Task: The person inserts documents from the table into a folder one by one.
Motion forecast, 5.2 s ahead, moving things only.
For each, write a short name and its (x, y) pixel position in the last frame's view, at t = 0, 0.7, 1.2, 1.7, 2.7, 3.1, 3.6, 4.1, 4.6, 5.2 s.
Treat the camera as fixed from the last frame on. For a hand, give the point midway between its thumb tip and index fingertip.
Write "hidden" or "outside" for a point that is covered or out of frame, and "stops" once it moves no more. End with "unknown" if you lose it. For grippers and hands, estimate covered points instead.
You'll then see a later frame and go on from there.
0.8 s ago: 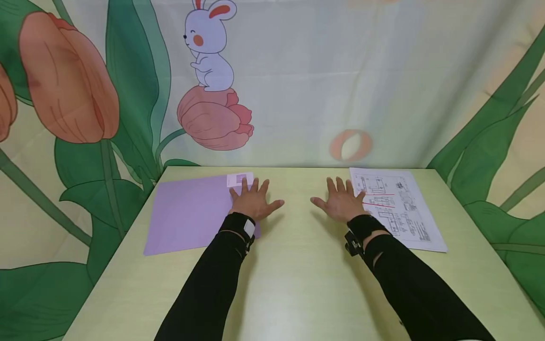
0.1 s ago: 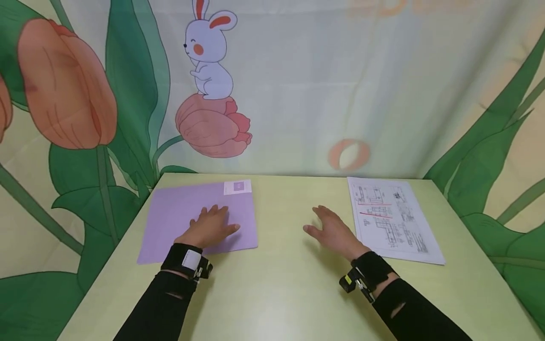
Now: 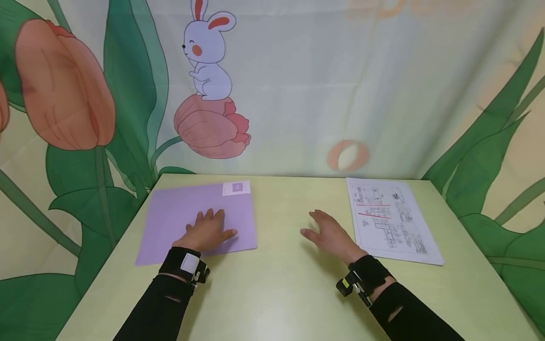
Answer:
purple folder: (199, 221) (227, 225) (256, 225) (262, 234) (296, 243) (297, 241) (299, 238) (300, 238) stops
left hand: (231, 220) (255, 233) (269, 232) (245, 224) (273, 270) (276, 266) (274, 249) (278, 255) (281, 263) (303, 261)
right hand: (305, 219) (302, 225) (291, 240) (301, 238) (307, 218) (317, 218) (336, 227) (340, 235) (339, 237) (338, 213)

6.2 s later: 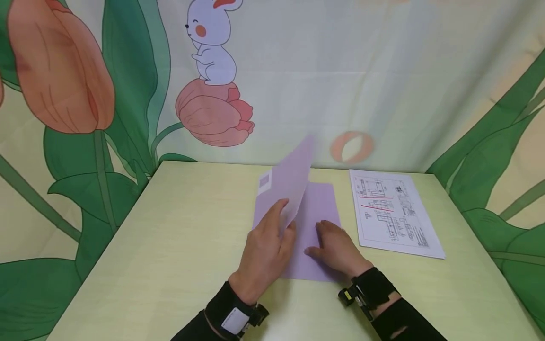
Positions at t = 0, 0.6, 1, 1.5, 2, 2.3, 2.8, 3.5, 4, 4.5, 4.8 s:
purple folder: (295, 221) (255, 220) (255, 222) (255, 223) (262, 225) (267, 229) stops
left hand: (287, 209) (185, 194) (178, 203) (219, 216) (237, 223) (246, 227) (264, 226) stops
right hand: (310, 233) (312, 238) (312, 238) (314, 237) (322, 237) (325, 242) (305, 232) (289, 228) (283, 224) stops

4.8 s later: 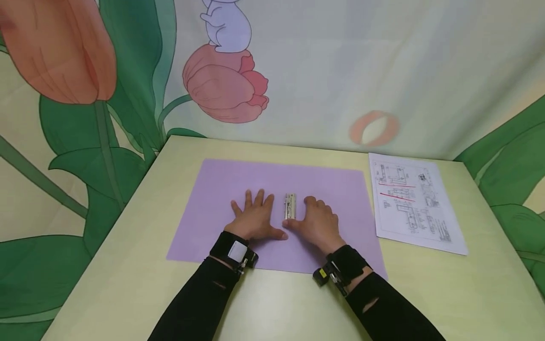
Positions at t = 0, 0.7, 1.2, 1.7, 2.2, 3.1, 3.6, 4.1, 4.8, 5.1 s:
right hand: (294, 210) (294, 200) (289, 190) (295, 187) (309, 200) (357, 207) (357, 215) (404, 216) (438, 232) (449, 235)

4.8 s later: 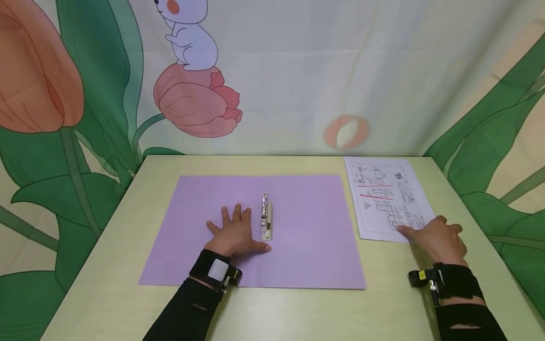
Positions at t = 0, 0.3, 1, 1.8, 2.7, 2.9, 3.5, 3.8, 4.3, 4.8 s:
technical drawing sheet with red lines: (391, 197) (393, 198) (393, 201) hidden (318, 220) (317, 224) (316, 218) (316, 217) (309, 225) (306, 225)
right hand: (414, 226) (424, 227) (436, 234) unknown

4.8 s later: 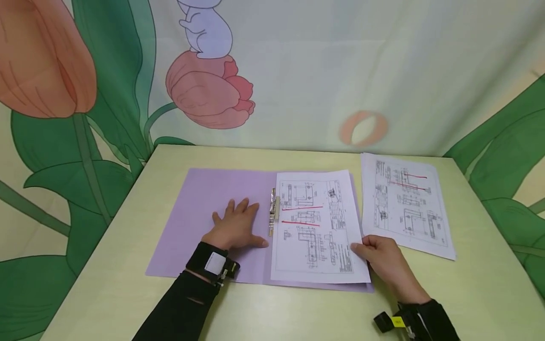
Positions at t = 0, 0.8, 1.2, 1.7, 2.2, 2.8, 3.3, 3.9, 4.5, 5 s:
technical drawing sheet with red lines: (405, 203) (405, 203) (405, 203) (405, 203) (405, 203) (405, 203) (416, 210) stops
right hand: (349, 244) (353, 245) (356, 244) (355, 244) (375, 235) (439, 234) (435, 238) (444, 238) (453, 237) (447, 227)

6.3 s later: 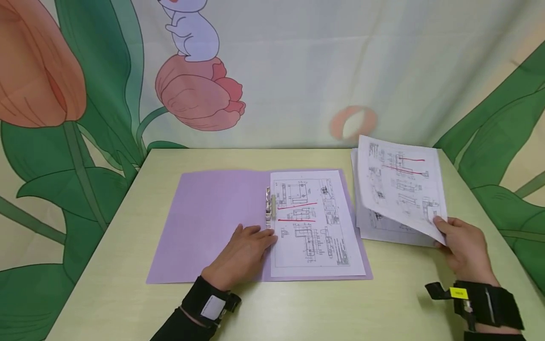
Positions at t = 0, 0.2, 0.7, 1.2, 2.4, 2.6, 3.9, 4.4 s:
technical drawing sheet with red lines: (402, 186) (368, 190) (324, 214) (317, 220) (315, 220) stops
technical drawing sheet with red lines: (392, 229) (392, 229) (392, 229) (392, 229) (392, 229) (392, 229) (392, 229) (394, 196)
left hand: (270, 240) (271, 240) (266, 241) (265, 243) (266, 242) (264, 238) (265, 223) (267, 224)
right hand: (425, 214) (395, 218) (358, 232) (355, 235) (350, 238) (351, 238) (420, 223) (426, 222)

